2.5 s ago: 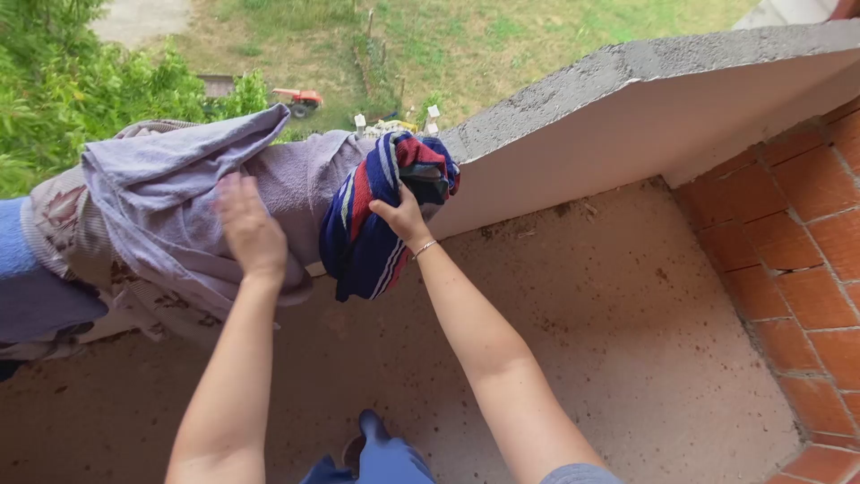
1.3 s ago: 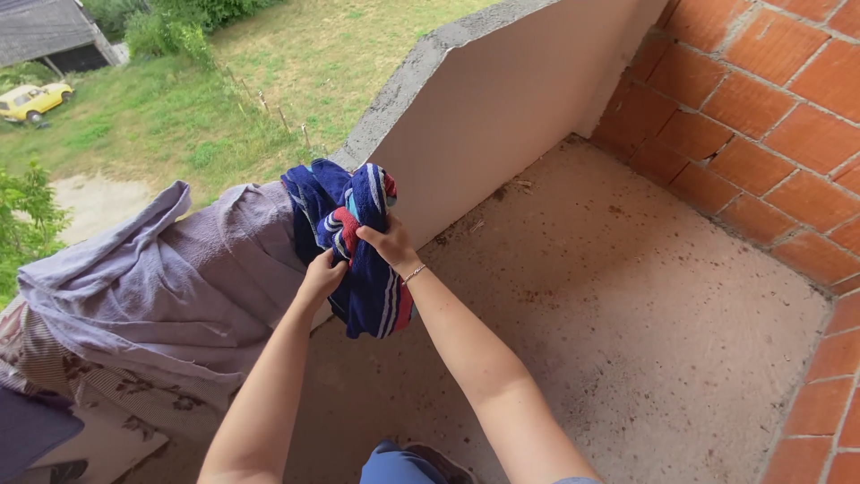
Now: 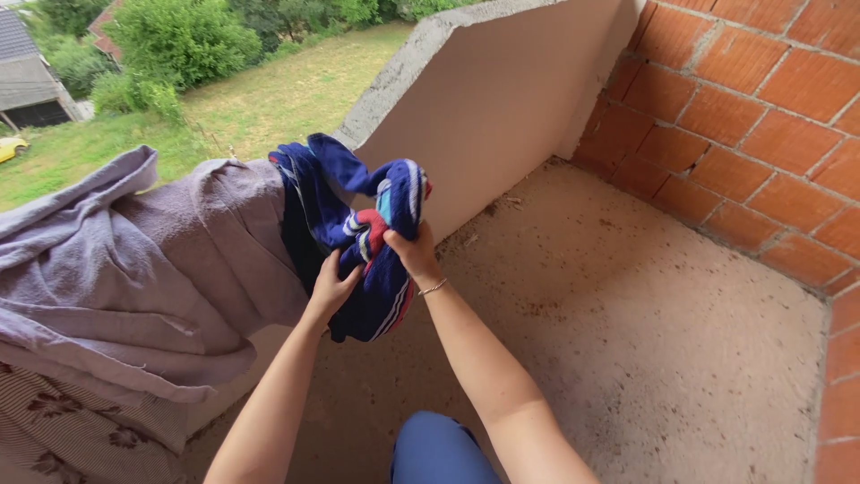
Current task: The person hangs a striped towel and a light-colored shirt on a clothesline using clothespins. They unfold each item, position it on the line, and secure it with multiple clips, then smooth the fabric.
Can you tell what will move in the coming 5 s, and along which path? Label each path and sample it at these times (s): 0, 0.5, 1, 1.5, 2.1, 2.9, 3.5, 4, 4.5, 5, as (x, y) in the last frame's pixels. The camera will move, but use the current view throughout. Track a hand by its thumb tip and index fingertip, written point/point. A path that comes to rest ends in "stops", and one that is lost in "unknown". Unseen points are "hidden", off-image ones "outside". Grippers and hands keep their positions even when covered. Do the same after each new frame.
blue striped towel: (352, 239) (429, 232) (544, 284) (634, 260) (790, 204) outside outside outside outside outside
left hand: (363, 264)/(348, 247) (421, 203)/(432, 205) (560, 243)/(552, 227) (645, 241)/(640, 220) (766, 157)/(751, 147) outside/(817, 45) outside outside outside outside
right hand: (375, 226)/(391, 224) (483, 216)/(498, 208) (579, 242)/(594, 237) (665, 232)/(694, 225) outside outside outside outside outside outside

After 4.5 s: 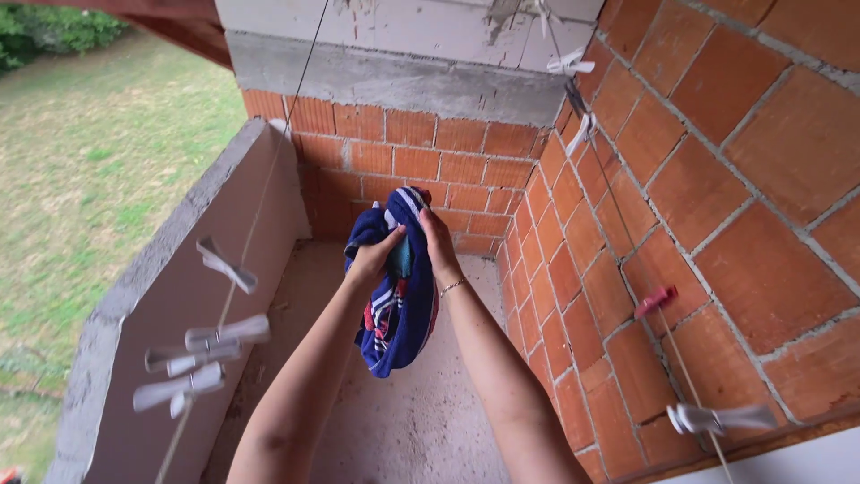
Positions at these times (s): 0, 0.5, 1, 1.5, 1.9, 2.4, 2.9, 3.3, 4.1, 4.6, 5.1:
blue striped towel: (398, 282) (399, 226) (411, 180) (414, 142) (412, 121) (411, 93) (395, 87) (393, 87) (377, 109) (380, 100) (376, 102)
left hand: (412, 222)/(406, 220) (410, 174)/(404, 177) (414, 127)/(406, 135) (417, 103)/(409, 107) (428, 83)/(417, 88) (421, 70)/(408, 83) (400, 58)/(392, 65) (396, 58)/(385, 65) (381, 80)/(372, 88) (380, 71)/(371, 76) (381, 71)/(371, 74)
right hand: (421, 209)/(411, 206) (410, 176)/(421, 169) (434, 122)/(429, 129) (405, 117)/(431, 90) (420, 84)/(441, 71) (425, 38)/(424, 44) outside outside outside outside outside

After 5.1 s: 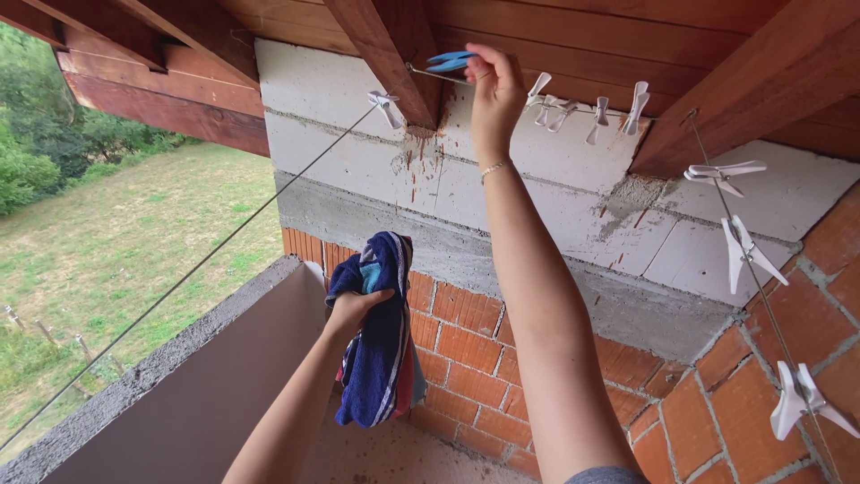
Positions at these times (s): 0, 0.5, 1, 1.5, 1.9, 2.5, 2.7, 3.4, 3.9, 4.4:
blue striped towel: (376, 331) (386, 343) (389, 347) (400, 348) (402, 339) (404, 342) (403, 345) (405, 350) (407, 350) (396, 359)
blue clothespin: (451, 60) (362, 130) (351, 137) stops
white clothespin: (537, 89) (537, 89) (537, 89) (537, 89) (531, 90) (378, 121) (357, 135) (340, 160) stops
white clothespin: (544, 110) (544, 110) (544, 110) (544, 110) (544, 110) (544, 110) (544, 110) (533, 99) (525, 92) (308, 188)
left hand: (393, 290)/(385, 282) (408, 293)/(390, 294) (414, 298)/(395, 304) (426, 301)/(409, 312) (416, 305)/(412, 301) (415, 309)/(411, 298) (416, 311)/(412, 304) (420, 312)/(415, 312) (420, 310)/(415, 311) (418, 313)/(404, 318)
right hand: (477, 56)/(469, 48) (373, 113)/(368, 108) (376, 138)/(361, 107) (520, 100)/(552, 59) (536, 96)/(538, 76) (395, 131)/(395, 116) (376, 146)/(376, 135) (489, 117)/(534, 58) (516, 96)/(531, 75) (323, 190)/(314, 168)

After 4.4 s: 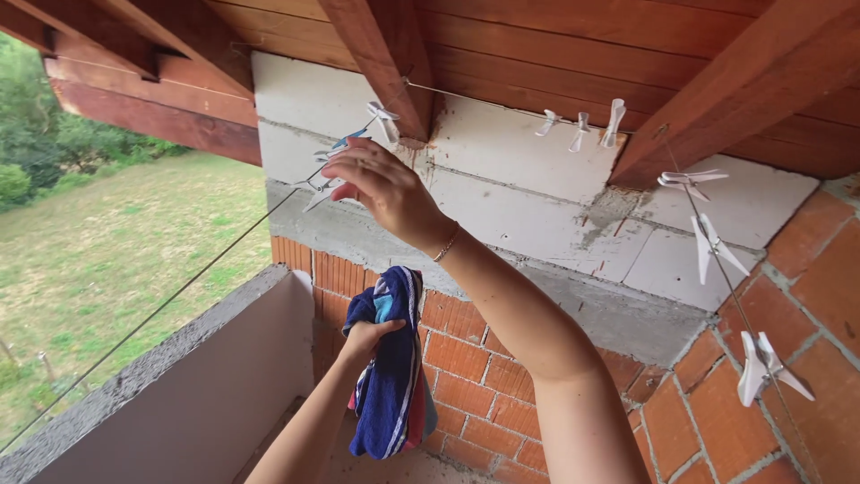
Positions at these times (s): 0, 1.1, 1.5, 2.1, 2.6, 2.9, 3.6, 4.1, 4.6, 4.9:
blue striped towel: (390, 363) (393, 370) (382, 376) (361, 418) (352, 429) (355, 414) (396, 384) (413, 378) (450, 349) (451, 340)
white clothespin: (317, 190) (283, 224) stops
white clothespin: (547, 122) (546, 130) (528, 119) (235, 264) (188, 315) stops
left hand: (412, 317)/(398, 323) (407, 333)/(403, 331) (408, 328)/(394, 331) (385, 370)/(373, 371) (375, 381)/(363, 384) (387, 364)/(376, 366) (324, 293)/(312, 268) (391, 301)/(381, 317) (471, 328)/(461, 321) (468, 278)/(462, 268)
right hand: (330, 192)/(324, 171) (555, 122)/(554, 105) (517, 119)/(532, 103) (274, 267)/(255, 249) (267, 297)/(231, 241) (361, 308)/(393, 330) (533, 273)/(545, 291) (488, 255)/(491, 263) (465, 214)/(479, 209) (552, 175)/(563, 174)

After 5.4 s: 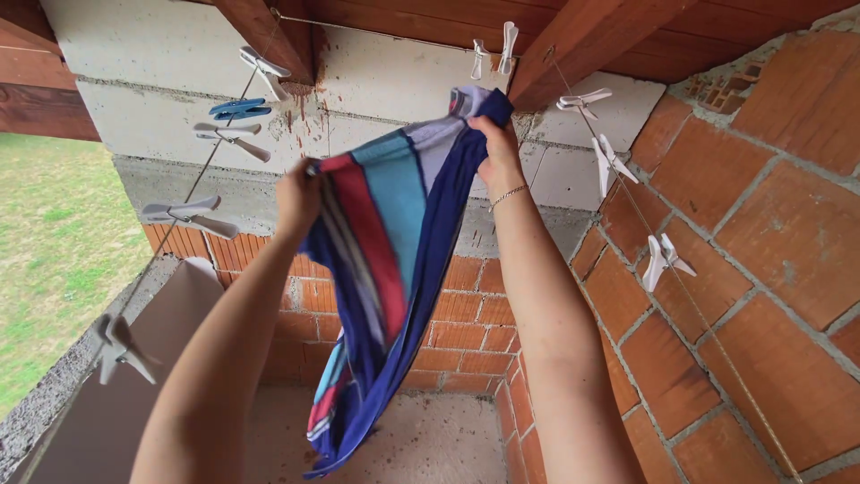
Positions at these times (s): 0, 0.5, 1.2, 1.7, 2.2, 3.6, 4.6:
blue striped towel: (383, 255) (366, 280) (374, 264) (371, 292) (365, 271) (378, 214) (382, 217)
left hand: (320, 174)/(321, 164) (257, 158)/(238, 147) (266, 163)/(258, 166) (291, 124)/(291, 134) (363, 133)/(359, 115) (326, 30)/outside (352, 37)/(340, 44)
right hand: (465, 115)/(481, 110) (472, 120)/(490, 110) (502, 97)/(507, 106) (493, 88)/(494, 110) (382, 128)/(393, 120) (464, 77)/(485, 95) (466, 61)/(472, 47)

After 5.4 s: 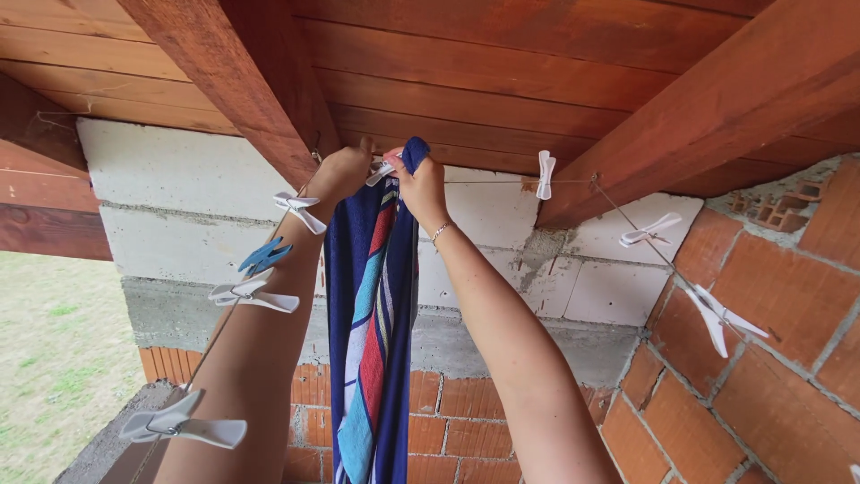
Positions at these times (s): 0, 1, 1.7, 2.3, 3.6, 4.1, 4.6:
blue striped towel: (370, 323) (374, 358) (453, 392) (432, 401) (415, 347) (418, 353) (424, 357)
white clothespin: (544, 175) (544, 175) (544, 175) (544, 175) (544, 174) (557, 184) (547, 237)
left hand: (359, 164)/(365, 142) (400, 191)/(412, 172) (481, 308)/(480, 300) (488, 320)/(485, 299) (519, 225)/(506, 230) (520, 208)/(506, 214) (534, 228)/(525, 190)
right hand: (390, 154)/(388, 153) (454, 165)/(456, 182) (616, 225)/(610, 230) (563, 249)/(560, 246) (534, 160)/(540, 147) (538, 181)/(551, 168) (543, 198)/(541, 206)

